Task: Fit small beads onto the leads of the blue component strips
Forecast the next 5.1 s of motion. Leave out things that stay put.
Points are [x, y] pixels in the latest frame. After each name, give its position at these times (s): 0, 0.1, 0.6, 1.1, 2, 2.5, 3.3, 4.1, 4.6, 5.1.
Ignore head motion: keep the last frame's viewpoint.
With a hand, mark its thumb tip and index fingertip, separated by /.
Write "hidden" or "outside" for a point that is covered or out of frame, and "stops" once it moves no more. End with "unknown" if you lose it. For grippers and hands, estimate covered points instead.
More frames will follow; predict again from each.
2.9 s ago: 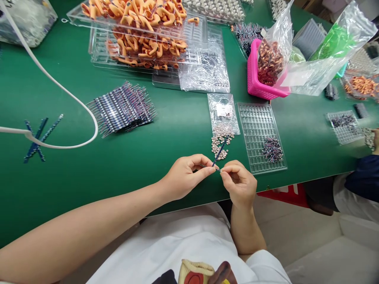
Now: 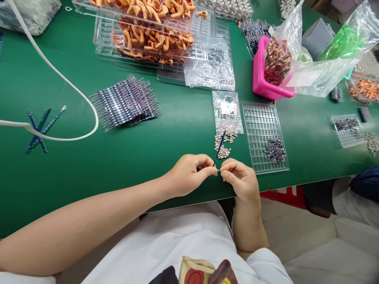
thin blue board edge strip: [220, 148] [220, 150] [221, 152] [221, 154] [221, 148] [218, 148] [215, 141] [213, 141] outside hidden
small component with thin leads: [219, 170] [218, 171] [217, 174] [217, 175] [218, 169] [219, 166] [231, 163] hidden hidden hidden
left hand: [217, 170]/[213, 175] [216, 169]/[213, 175] [216, 171]/[211, 177] [215, 172]/[210, 178] [216, 167]/[211, 173] [218, 166]/[214, 171] [215, 160]/[211, 167] [217, 158]/[209, 162] [43, 136]/[41, 150] [120, 130]/[99, 90]
right hand: [222, 172]/[222, 173] [221, 173]/[220, 172] [219, 175]/[219, 174] [218, 175]/[218, 175] [220, 169]/[219, 168] [223, 166]/[220, 168] [245, 167]/[242, 170] [251, 165]/[249, 163] unknown

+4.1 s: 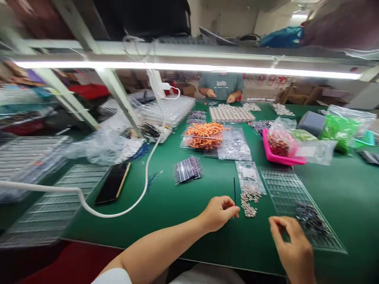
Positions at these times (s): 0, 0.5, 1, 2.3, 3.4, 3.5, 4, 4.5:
thin blue board edge strip: [235, 192] [154, 173] hidden hidden [152, 176] stops
blue component strip with leads: [184, 171] [184, 171] [185, 171] [230, 213] [238, 224] [237, 224] [238, 219] [234, 210]
blue component strip with leads: [193, 169] [193, 169] [195, 168] [239, 216] [251, 231] [249, 230] [249, 225] [242, 214]
left hand: [241, 209]/[235, 213] [158, 185]/[154, 192] [182, 184]/[178, 163] [213, 213]/[227, 192] [245, 220]/[243, 213] [245, 219]/[242, 215] [242, 211]/[241, 209] [236, 199]/[233, 200]

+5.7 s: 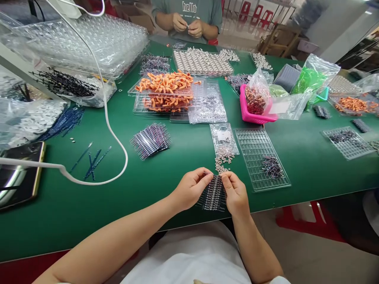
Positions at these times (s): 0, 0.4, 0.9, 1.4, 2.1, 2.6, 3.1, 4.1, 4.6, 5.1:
blue component strip with leads: [208, 192] [208, 194] [208, 193] [211, 181] [212, 183] [212, 178] [213, 171] [213, 173] [213, 170] [196, 151]
blue component strip with leads: [220, 194] [219, 195] [220, 194] [221, 183] [222, 184] [222, 180] [224, 173] [222, 175] [225, 172] [217, 173]
left hand: [214, 176]/[214, 181] [212, 176]/[214, 182] [213, 175]/[214, 180] [216, 174]/[214, 173] [215, 177]/[212, 182] [214, 173]/[211, 177] [218, 179]/[214, 178] [220, 181]/[216, 182] [220, 179]/[216, 179] [202, 157]/[200, 159]

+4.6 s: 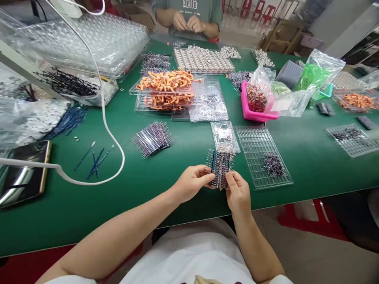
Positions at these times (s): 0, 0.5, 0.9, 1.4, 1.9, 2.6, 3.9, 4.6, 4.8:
blue component strip with leads: [214, 168] [197, 149] [182, 135] [197, 148] [226, 185] [221, 180] [211, 193] [205, 186] [209, 191]
blue component strip with leads: [226, 170] [218, 170] [190, 168] [184, 159] stops
left hand: [220, 176]/[216, 176] [203, 154]/[201, 156] [188, 142]/[185, 141] [203, 158]/[198, 156] [225, 192]/[222, 191] [223, 184]/[216, 167] [220, 178]/[217, 180] [213, 170]/[210, 174] [217, 176]/[214, 179]
right hand: [228, 173]/[223, 179] [221, 175]/[218, 179] [193, 167]/[192, 171] [208, 173]/[206, 167] [237, 181]/[234, 177] [224, 197]/[218, 200] [235, 176]/[233, 175] [233, 178]/[229, 173] [232, 179]/[228, 175]

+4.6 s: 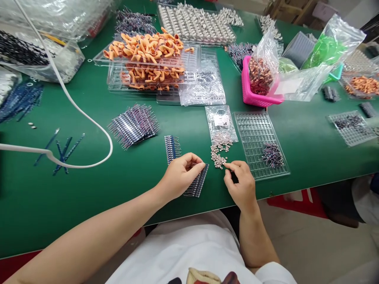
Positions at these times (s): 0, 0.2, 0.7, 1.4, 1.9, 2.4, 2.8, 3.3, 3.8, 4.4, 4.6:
blue component strip with leads: [197, 181] [202, 186] [201, 185] [201, 185] [201, 185] [201, 186] [202, 187] [211, 191] stops
left hand: [207, 164]/[203, 168] [211, 169]/[208, 173] [210, 169]/[207, 172] [210, 168]/[207, 172] [210, 169]/[207, 172] [210, 169]/[207, 172] [211, 170]/[208, 174] [217, 181]/[213, 185] [215, 186]/[216, 187] stops
right hand: [229, 171]/[224, 165] [228, 171]/[224, 168] [228, 173]/[222, 169] [231, 175]/[224, 170] [228, 176]/[222, 170] [226, 176]/[221, 171] [226, 172]/[224, 174] stops

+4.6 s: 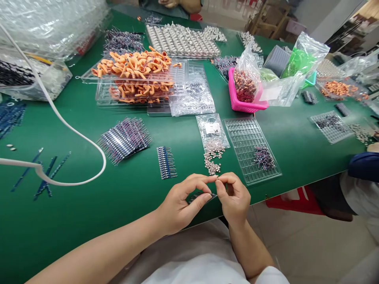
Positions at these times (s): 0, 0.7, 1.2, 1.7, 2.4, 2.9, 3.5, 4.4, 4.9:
left hand: [209, 195]/[210, 198] [208, 194]/[210, 196] [208, 193]/[209, 195] [207, 190]/[207, 193] [210, 186]/[205, 188] [210, 187]/[205, 189] [209, 185]/[204, 187] [209, 184]/[204, 187] [208, 186]/[206, 190]

